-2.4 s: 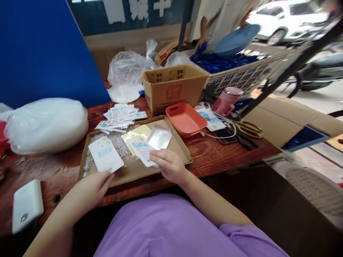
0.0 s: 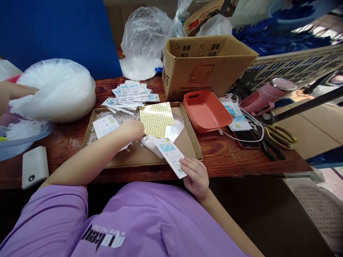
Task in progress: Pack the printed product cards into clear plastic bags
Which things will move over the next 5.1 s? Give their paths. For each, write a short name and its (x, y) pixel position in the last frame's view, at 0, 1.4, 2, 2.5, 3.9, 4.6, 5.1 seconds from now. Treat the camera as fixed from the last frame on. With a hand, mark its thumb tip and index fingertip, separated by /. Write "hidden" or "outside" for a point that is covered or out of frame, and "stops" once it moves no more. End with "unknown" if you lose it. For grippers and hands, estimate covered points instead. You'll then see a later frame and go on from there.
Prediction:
printed product card: (171, 156) (213, 136) (208, 135) (208, 135) (207, 134) (208, 134) (192, 161)
yellow sticker sheet: (154, 124) (147, 98) (127, 122) (135, 128) (130, 125) stops
yellow sticker sheet: (158, 116) (154, 95) (127, 119) (137, 125) (134, 124) stops
small clear plastic bag: hidden hidden hidden hidden (166, 135) (167, 126) (161, 117)
left hand: (144, 132)/(143, 131) (125, 97)/(132, 94) (122, 124)/(124, 125) (132, 137)/(136, 132) (178, 129)/(159, 123) (163, 121)/(159, 118) (162, 122)/(160, 121)
right hand: (184, 171)/(179, 168) (219, 149)/(231, 146) (216, 148)/(226, 145) (216, 148)/(226, 147) (217, 148)/(223, 144) (217, 148)/(222, 145) (200, 175)/(204, 173)

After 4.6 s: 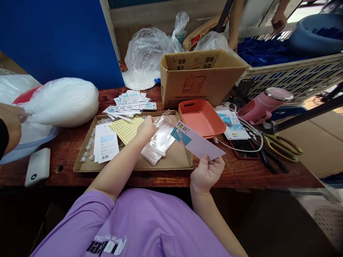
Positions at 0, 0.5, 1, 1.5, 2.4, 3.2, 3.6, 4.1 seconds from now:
printed product card: (197, 141) (181, 168) (163, 170) (151, 149) (146, 136) (128, 110) (133, 106) (133, 106)
small clear plastic bag: (161, 133) (153, 124) (143, 131) (146, 137) (145, 138) (129, 114) (132, 107) (132, 107)
left hand: (157, 129)/(154, 125) (152, 129)/(152, 128) (136, 132)/(145, 129) (140, 138)/(149, 138) (144, 157)/(152, 143) (125, 140)/(126, 125) (94, 136)/(96, 127) (99, 143)/(103, 135)
right hand: (205, 156)/(211, 154) (185, 182)/(188, 180) (171, 190)/(165, 190) (156, 168)/(146, 163) (151, 152)/(143, 146) (122, 124)/(121, 119) (124, 150)/(122, 143) (117, 161)/(111, 157)

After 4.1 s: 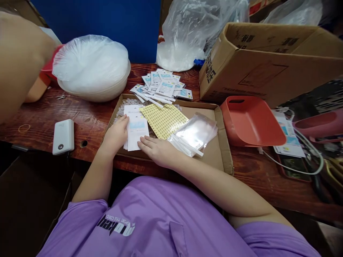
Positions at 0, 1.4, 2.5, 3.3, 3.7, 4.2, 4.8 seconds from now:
printed product card: (138, 132) (199, 160) (207, 162) (179, 143) (171, 142) (165, 141) (170, 135)
small clear plastic bag: (194, 133) hidden (202, 120) (179, 136) (170, 140) (164, 138) (169, 138)
right hand: (146, 149)/(139, 143) (217, 177)/(207, 170) (220, 182)/(215, 180) (184, 163)/(181, 151) (174, 164)/(168, 154) (173, 164)/(167, 154) (176, 154)/(169, 142)

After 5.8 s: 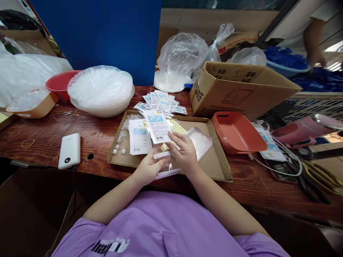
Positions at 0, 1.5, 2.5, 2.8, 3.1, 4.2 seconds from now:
printed product card: (158, 126) (160, 107) hidden hidden hidden hidden
printed product card: (139, 138) (140, 143) (151, 172) (159, 178) (155, 168) (142, 157)
small clear plastic bag: (159, 130) (159, 108) hidden hidden hidden hidden
small clear plastic bag: hidden (105, 139) (128, 134) (126, 134) (126, 135) (129, 136)
left hand: (169, 159)/(166, 143) (109, 149)/(105, 135) (130, 146)/(133, 132) (129, 147)/(133, 134) (130, 147)/(134, 133) (121, 133)/(134, 130)
right hand: (168, 142)/(167, 133) (150, 154)/(142, 148) (171, 182)/(162, 181) (176, 181)/(167, 181) (174, 176)/(165, 175) (158, 177)/(151, 171)

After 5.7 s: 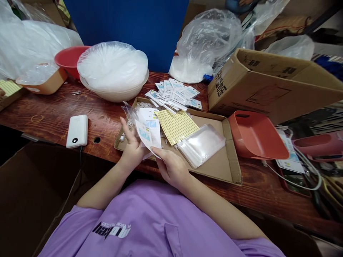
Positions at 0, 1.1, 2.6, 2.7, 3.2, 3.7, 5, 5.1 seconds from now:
printed product card: (146, 136) (143, 138) (158, 105) stops
printed product card: (152, 129) (152, 129) (152, 129) (152, 129) (149, 132) (146, 186) (161, 183) (164, 190)
small clear plastic bag: (139, 130) (142, 129) (157, 107) stops
small clear plastic bag: hidden hidden (128, 121) (125, 121) (113, 129) (122, 120) (136, 124) (135, 124)
left hand: (152, 137)/(127, 118) (143, 144)/(144, 136) (130, 127)/(129, 122) (129, 128)/(128, 125) (106, 134)/(107, 125) (118, 123)/(127, 114) (131, 122)/(139, 116) (130, 122)/(138, 116)
right hand: (159, 158)/(151, 148) (147, 161)/(137, 150) (170, 150)/(170, 139) (157, 149)/(154, 138) (164, 144)/(155, 138) (174, 197)/(169, 198) (182, 189)/(179, 192) (185, 191)/(182, 194)

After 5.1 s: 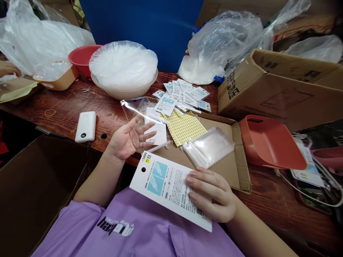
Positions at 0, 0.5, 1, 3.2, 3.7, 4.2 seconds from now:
printed product card: (170, 188) (169, 161) (163, 145) (163, 95) (162, 84) (162, 84)
small clear plastic bag: (143, 122) (144, 124) (146, 123) (161, 99) (162, 87) (162, 87)
left hand: (137, 120)/(145, 114) (138, 123)/(148, 118) (144, 126)/(155, 120) (159, 129)/(151, 117) (155, 135)/(148, 120) unknown
right hand: (190, 192)/(187, 195) (188, 174)/(181, 173) (177, 165)/(168, 157) (166, 104)/(167, 103) (173, 118)/(173, 116) (164, 148)/(155, 141)

